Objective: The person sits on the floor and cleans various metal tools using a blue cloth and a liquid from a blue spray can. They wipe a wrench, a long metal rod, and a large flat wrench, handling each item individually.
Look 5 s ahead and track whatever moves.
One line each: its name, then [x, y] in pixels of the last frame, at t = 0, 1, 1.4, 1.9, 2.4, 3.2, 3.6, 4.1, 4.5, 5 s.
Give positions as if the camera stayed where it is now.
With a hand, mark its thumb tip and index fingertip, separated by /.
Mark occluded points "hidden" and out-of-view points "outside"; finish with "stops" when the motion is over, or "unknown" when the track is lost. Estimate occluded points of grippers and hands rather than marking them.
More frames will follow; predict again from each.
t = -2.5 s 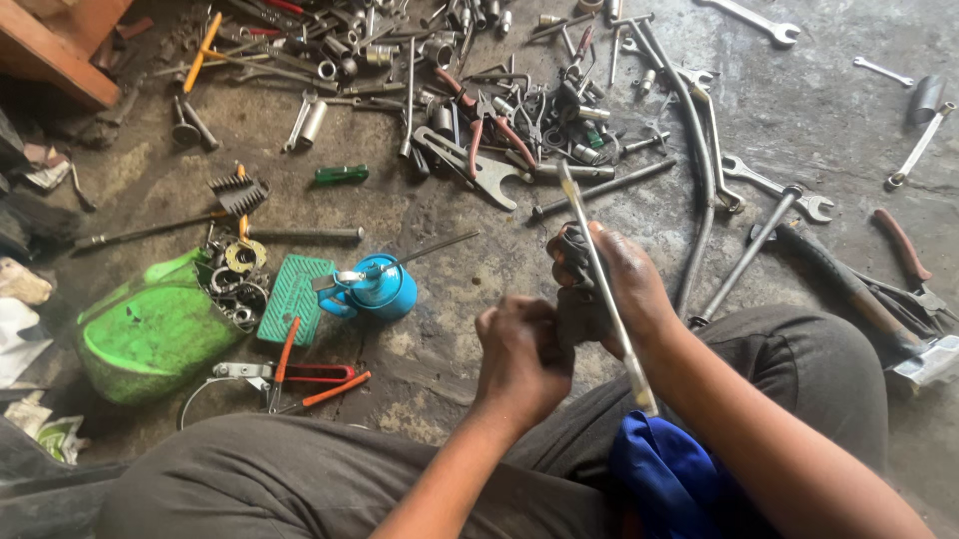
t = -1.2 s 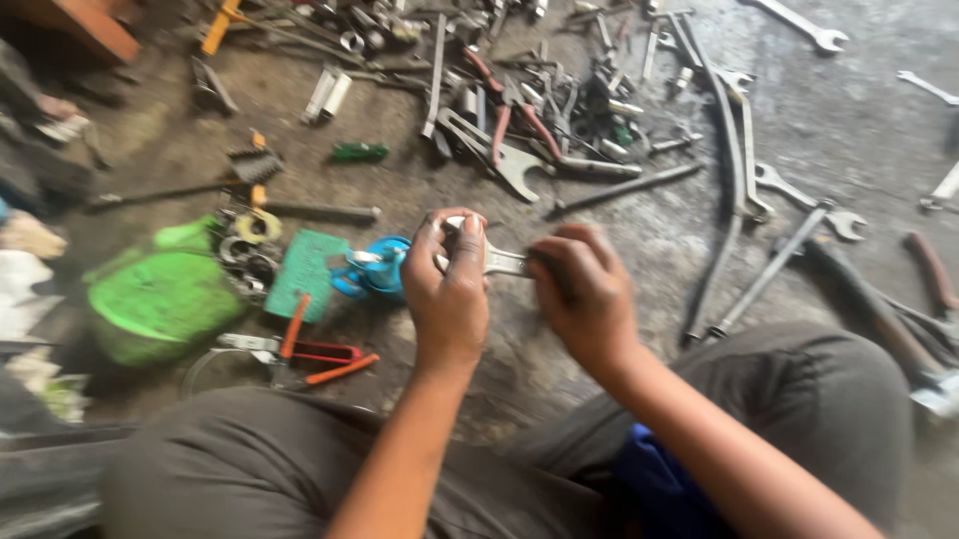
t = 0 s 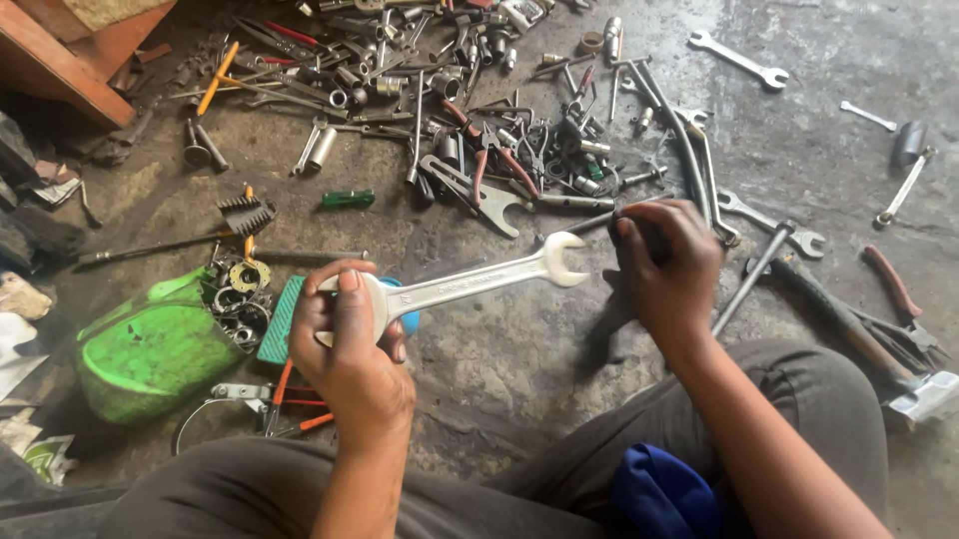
large silver open-ended wrench: [457, 286] [472, 293] [453, 296] [451, 291] [449, 284] [458, 280] [471, 297] [475, 273] [521, 290] [541, 301]
dark grey rag: [611, 311] [551, 309] [561, 333] [586, 304] [568, 310] [554, 320] [599, 339] [554, 361] [528, 361] [512, 368]
left hand: [345, 275]/[363, 272] [381, 286]/[393, 281] [365, 282]/[378, 278] [350, 278]/[364, 278] [334, 291]/[349, 294] [340, 285]/[365, 284] [352, 278]/[372, 283] [369, 277]/[387, 281] [419, 294]/[433, 297] [438, 289]/[452, 292]
right hand: [625, 224]/[629, 213] [535, 281]/[551, 272] [554, 279]/[565, 278] [595, 252]/[610, 250] [569, 259]/[580, 249] [551, 287]/[553, 277] [643, 252]/[619, 238] [616, 239]/[596, 248] [551, 284]/[533, 297] [515, 297]/[495, 293]

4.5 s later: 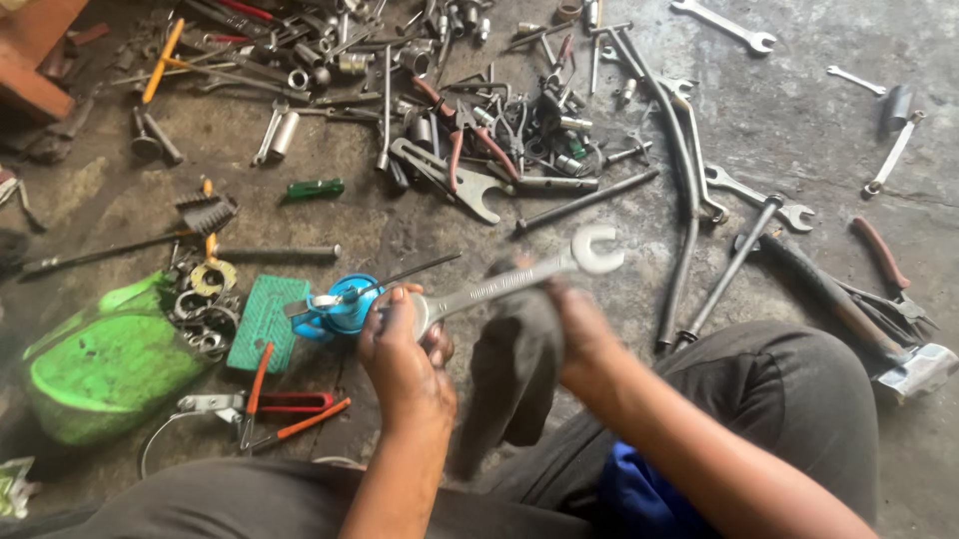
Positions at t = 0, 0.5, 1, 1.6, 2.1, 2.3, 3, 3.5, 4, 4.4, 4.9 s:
large silver open-ended wrench: [502, 284] [522, 295] [425, 272] [420, 290] [419, 315] [426, 340] [435, 374] [459, 415] [401, 454] [464, 465] [464, 424]
dark grey rag: [511, 359] [494, 368] [691, 237] [573, 388] [540, 418] stops
blue cloth: [647, 487] [647, 487] [647, 487] [647, 487] outside outside outside outside outside outside [577, 508]
left hand: [394, 293]/[409, 296] [414, 288]/[428, 291] [302, 286]/[326, 289] [302, 293]/[317, 292] [309, 310]/[324, 302] [318, 318]/[340, 315] [317, 343]/[335, 345] [335, 364]/[356, 366] [408, 410]/[428, 414] [426, 390]/[444, 404] [364, 357]/[388, 359]
right hand: [533, 276]/[515, 290] [496, 292]/[476, 288] [718, 188]/[691, 178] [544, 353]/[538, 352] outside/[682, 523] outside/[727, 506] [821, 486]/[708, 436] [721, 467]/[637, 411] [477, 457]/[473, 431] [565, 489]/[528, 454] [581, 415]/[568, 367]

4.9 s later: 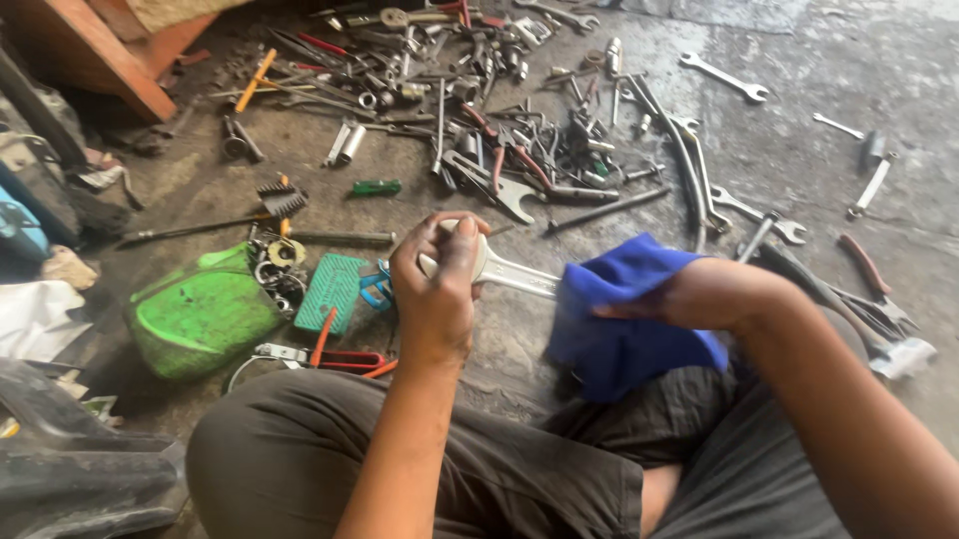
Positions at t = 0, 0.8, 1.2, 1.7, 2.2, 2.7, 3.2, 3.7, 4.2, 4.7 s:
large silver open-ended wrench: [536, 283] [528, 224] [524, 214] [527, 209] [516, 199] [551, 224] [543, 231] [493, 207] [525, 218] [510, 191]
blue cloth: [629, 317] [602, 239] [599, 247] [606, 248] [598, 225] [594, 234] [601, 264] [592, 233] [548, 287] [561, 279]
left hand: [468, 226]/[482, 232] [453, 218]/[463, 214] [449, 209]/[458, 205] [449, 196]/[457, 197] [438, 204]/[445, 203] [500, 234]/[502, 227] [473, 234]/[479, 234] [415, 220]/[424, 222] [482, 241]/[478, 236] [499, 240]/[493, 224]
right hand: [613, 317]/[599, 288] [630, 197]/[615, 178] [616, 213]/[608, 190] [620, 218]/[608, 203] [623, 191]/[600, 186] [605, 207]/[580, 213] [599, 217]/[590, 225] [584, 271]/[560, 237] [567, 323]/[536, 297] [589, 291]/[577, 288]

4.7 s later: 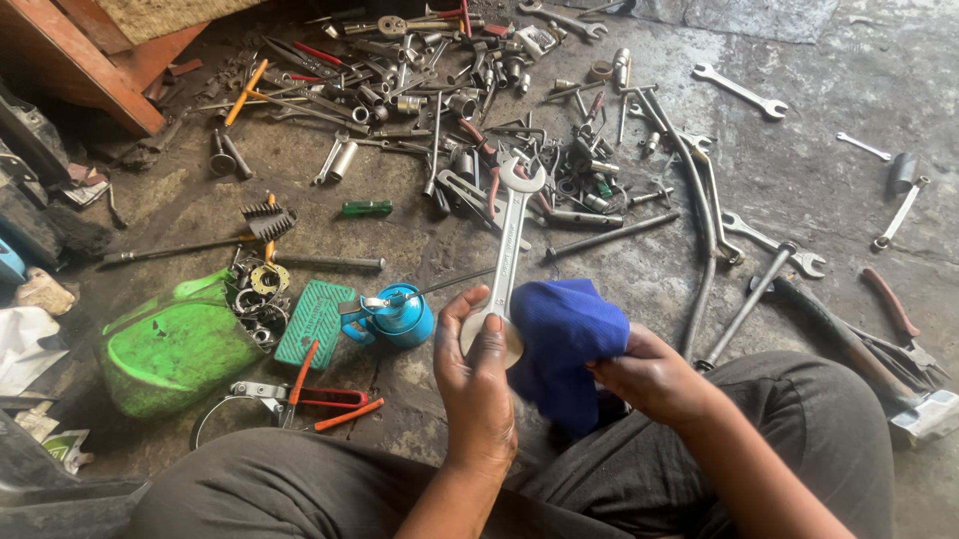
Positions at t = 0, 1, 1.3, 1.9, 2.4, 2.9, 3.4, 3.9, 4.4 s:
large silver open-ended wrench: [508, 258] [582, 271] [606, 232] [444, 341] [436, 331] [456, 341] [448, 336] [454, 337] [417, 331]
blue cloth: [566, 344] [590, 350] [621, 348] [529, 372] [541, 386] [537, 387] [531, 387] [559, 375] [568, 337]
left hand: [494, 317]/[488, 294] [573, 349]/[573, 294] [451, 324]/[442, 240] [380, 275]/[426, 238] [375, 255]/[426, 239] [389, 267]/[445, 255] [382, 266]/[440, 233] [391, 275]/[447, 245] [346, 270]/[391, 240]
right hand: [599, 361]/[585, 356] [581, 356]/[564, 340] [616, 354]/[600, 338] [520, 409]/[499, 382] [555, 357]/[535, 348] [543, 384]/[562, 392] [531, 382]/[519, 353] [602, 316]/[561, 315] [569, 370]/[554, 337]

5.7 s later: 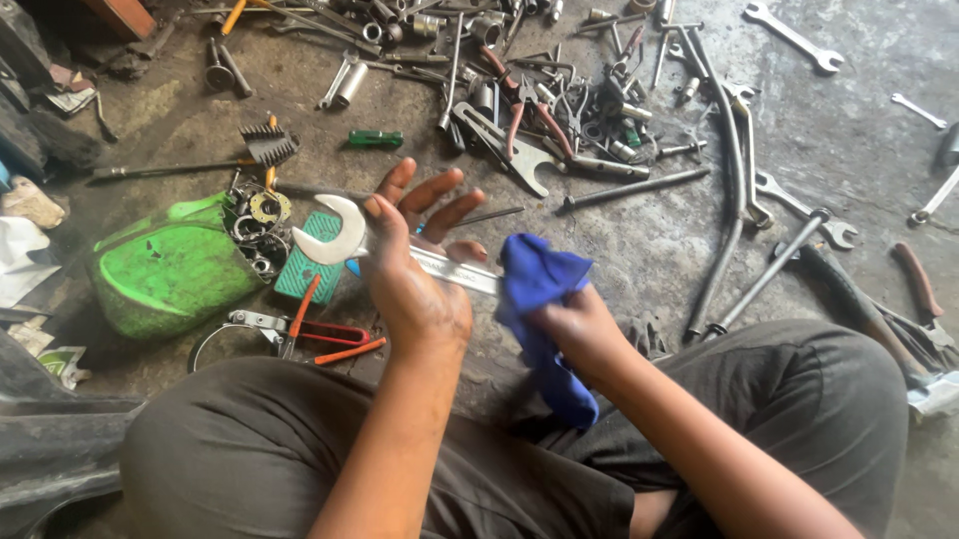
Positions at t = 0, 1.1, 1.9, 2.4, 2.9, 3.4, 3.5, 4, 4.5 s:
large silver open-ended wrench: [447, 268] [432, 266] [433, 269] [423, 268] [452, 275] [456, 273] [454, 265] [453, 255] [461, 255]
blue cloth: [542, 317] [572, 325] [563, 345] [603, 298] [527, 356] [538, 353] [533, 335] [542, 325] [538, 316]
left hand: [365, 200]/[407, 162] [346, 205]/[398, 166] [362, 205]/[406, 175] [353, 191]/[410, 162] [399, 201]/[450, 177] [385, 191]/[431, 166] [382, 186]/[431, 160] [373, 183]/[412, 155] [392, 183]/[435, 157]
right hand: [529, 300]/[522, 273] [588, 256]/[550, 268] [507, 348]/[490, 308] [595, 288]/[580, 249] [512, 362]/[511, 334] [527, 349]/[522, 290] [530, 301]/[523, 289] [533, 283]/[528, 284] [556, 267]/[547, 273]

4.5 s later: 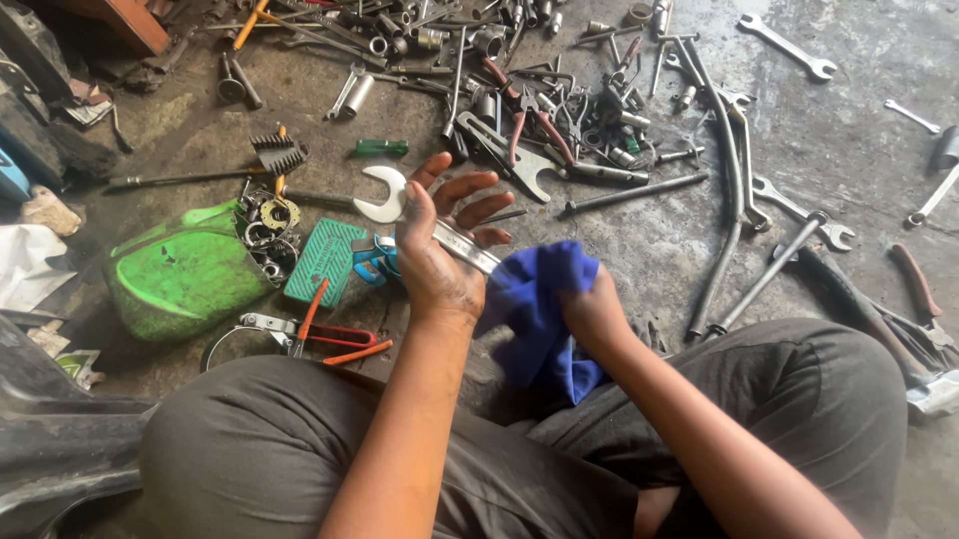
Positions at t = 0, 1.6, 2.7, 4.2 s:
dark grey rag: [647, 338] [647, 338] hidden [647, 315]
blue cloth: [542, 314] [642, 258] [614, 263] [700, 477]
left hand: [402, 180]/[443, 156] [193, 391]/[153, 350] [759, 321]/[771, 310] [602, 297]/[593, 269]
right hand: [560, 267]/[551, 272] [686, 204]/[664, 182] [635, 237]/[628, 226] [631, 281]/[633, 291]

